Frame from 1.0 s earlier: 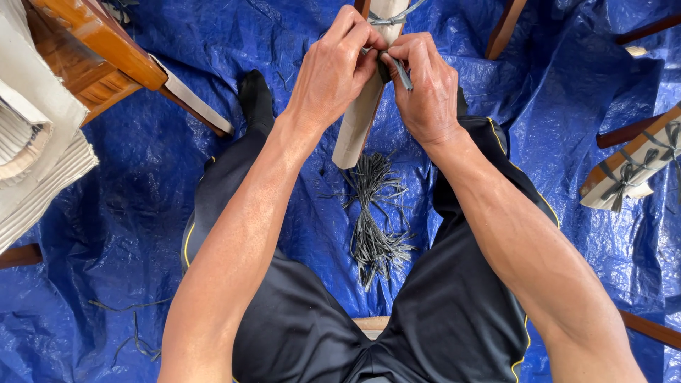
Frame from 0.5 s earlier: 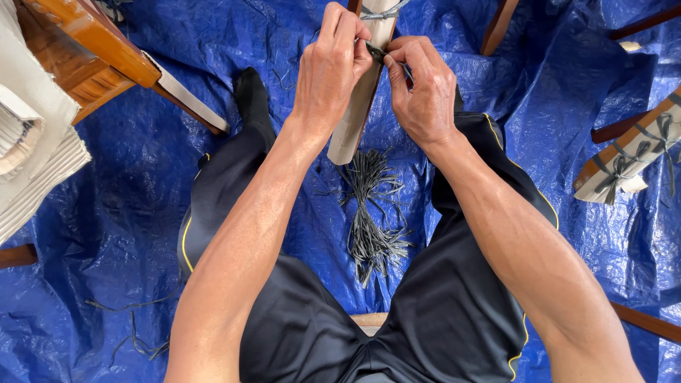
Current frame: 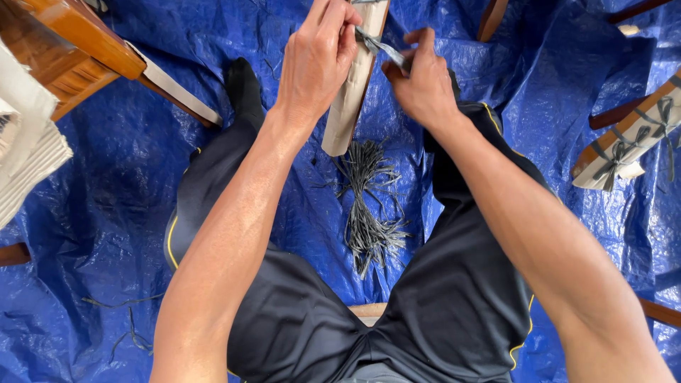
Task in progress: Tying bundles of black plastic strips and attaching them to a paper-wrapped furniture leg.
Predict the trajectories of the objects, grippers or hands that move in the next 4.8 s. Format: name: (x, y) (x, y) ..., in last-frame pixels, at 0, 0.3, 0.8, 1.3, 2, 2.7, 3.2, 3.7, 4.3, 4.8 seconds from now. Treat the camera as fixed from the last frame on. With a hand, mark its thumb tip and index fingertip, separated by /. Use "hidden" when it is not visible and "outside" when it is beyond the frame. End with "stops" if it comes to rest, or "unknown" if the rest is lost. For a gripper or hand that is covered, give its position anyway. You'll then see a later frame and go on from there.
bundle of black plastic strips: (362, 198) (362, 198) (357, 181) (401, 133) (408, 131) (389, 162) (373, 196) stops
black plastic strip: hidden hidden hidden hidden hidden (389, 97) (368, 99) (370, 85) (365, 72) (365, 79)
left hand: (350, 27)/(347, 19) (349, 43)/(349, 18) (334, 46)/(330, 18) (397, 111)/(394, 99) (407, 110)/(402, 106) (392, 55)/(388, 52) (351, 29)/(343, 31) (348, 45)/(342, 47) (324, 67)/(333, 50) (302, 63)/(300, 61)
right hand: (390, 57)/(404, 46) (372, 130)/(400, 115) (345, 182)/(354, 184) (377, 146)/(381, 144) (377, 144)/(382, 146) (378, 160)/(380, 160) (403, 146)/(415, 140) (375, 112)/(369, 113) (371, 75)/(367, 68) (383, 102)/(377, 93)

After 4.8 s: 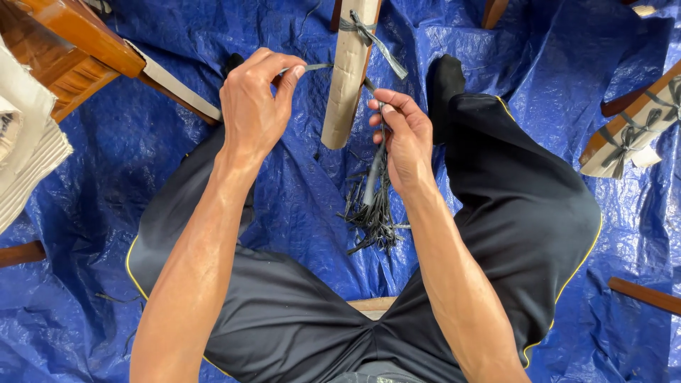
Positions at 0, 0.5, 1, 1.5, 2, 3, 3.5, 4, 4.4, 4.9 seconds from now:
black plastic strip: (366, 82) (368, 79) (347, 85) (343, 78) (351, 83) (360, 75) (354, 68) (352, 73) (345, 73) (361, 69)
left hand: (302, 68)/(301, 66) (313, 70)/(314, 64) (337, 97)/(337, 89) (376, 101)/(375, 96) (337, 78)/(349, 73) (336, 65)/(340, 71) (302, 36)/(306, 43) (302, 46)/(305, 54) (303, 50)/(308, 59) (362, 69)/(363, 62)
right hand: (385, 105)/(379, 95) (383, 95)/(378, 85) (372, 91)/(369, 64) (370, 92)/(365, 76) (356, 90)/(354, 83) (384, 83)/(382, 89) (399, 85)/(390, 92) (366, 86)/(362, 79) (360, 85)/(360, 76) (353, 77)/(355, 71)

